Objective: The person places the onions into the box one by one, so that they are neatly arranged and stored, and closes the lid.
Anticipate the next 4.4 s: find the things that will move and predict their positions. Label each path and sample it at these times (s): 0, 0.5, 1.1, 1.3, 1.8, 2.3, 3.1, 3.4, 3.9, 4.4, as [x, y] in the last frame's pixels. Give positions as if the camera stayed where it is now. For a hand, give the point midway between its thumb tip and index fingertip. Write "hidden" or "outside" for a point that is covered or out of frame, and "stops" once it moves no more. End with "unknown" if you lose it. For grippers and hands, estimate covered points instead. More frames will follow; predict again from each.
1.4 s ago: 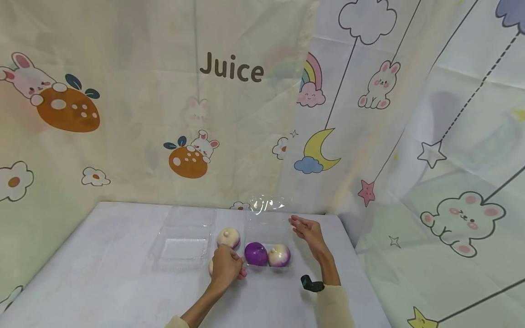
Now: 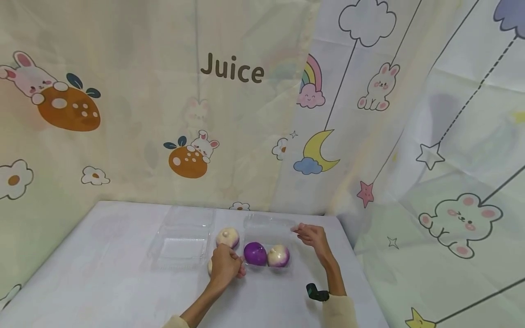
left hand: [244, 262] [244, 260] [244, 260] [243, 261] [242, 259] [239, 252] [242, 259] stops
right hand: [300, 228] [300, 230] [296, 238] [295, 241] [293, 244] [293, 245] [294, 246] [298, 243] [294, 260] [291, 271]

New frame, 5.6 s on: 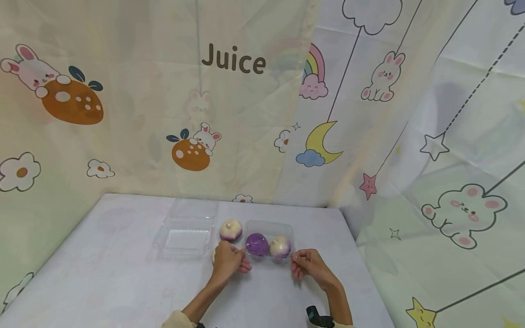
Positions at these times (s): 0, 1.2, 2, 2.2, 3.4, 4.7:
clear plastic clamshell box with two onions: [268, 241] [274, 237] [277, 232] stops
left hand: [247, 256] [253, 250] [257, 243] [257, 242] [246, 242] [151, 245]
right hand: [293, 263] [299, 258] [301, 252] [301, 251] [301, 246] [308, 227]

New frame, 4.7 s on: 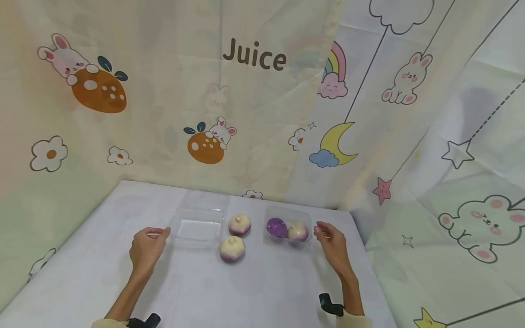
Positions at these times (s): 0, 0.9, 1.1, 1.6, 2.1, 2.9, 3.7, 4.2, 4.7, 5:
right hand: [318, 227] [299, 225] [294, 225] [276, 230] [257, 236] [245, 242] [239, 246] [237, 248] stops

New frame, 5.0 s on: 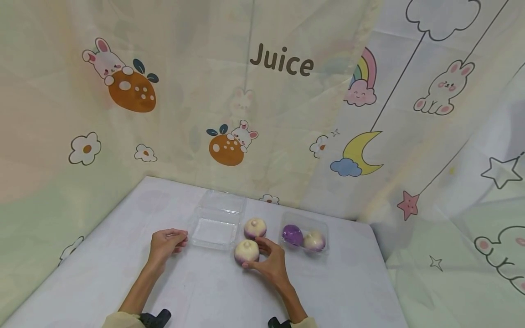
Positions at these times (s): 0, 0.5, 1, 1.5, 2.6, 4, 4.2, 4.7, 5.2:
cream and purple onion: [247, 252] [247, 252] [248, 253] [249, 253] [251, 249] [248, 244] [247, 243] [244, 241] [240, 238]
right hand: [251, 253] [249, 254] [251, 253] [252, 253] [254, 249] [250, 245] [249, 244] [248, 242] [243, 239]

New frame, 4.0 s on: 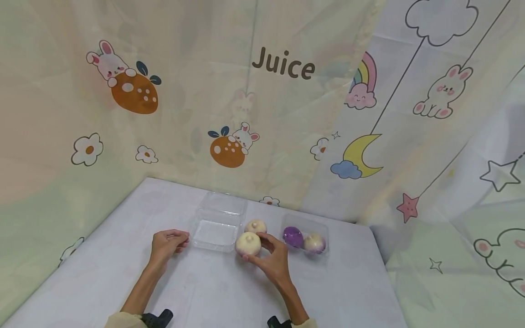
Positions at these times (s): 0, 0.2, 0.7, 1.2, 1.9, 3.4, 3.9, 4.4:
cream and purple onion: [249, 245] [248, 244] [245, 242] [241, 240] [238, 238] [228, 232] stops
right hand: [251, 246] [250, 245] [249, 243] [244, 240] [240, 239] [230, 232] stops

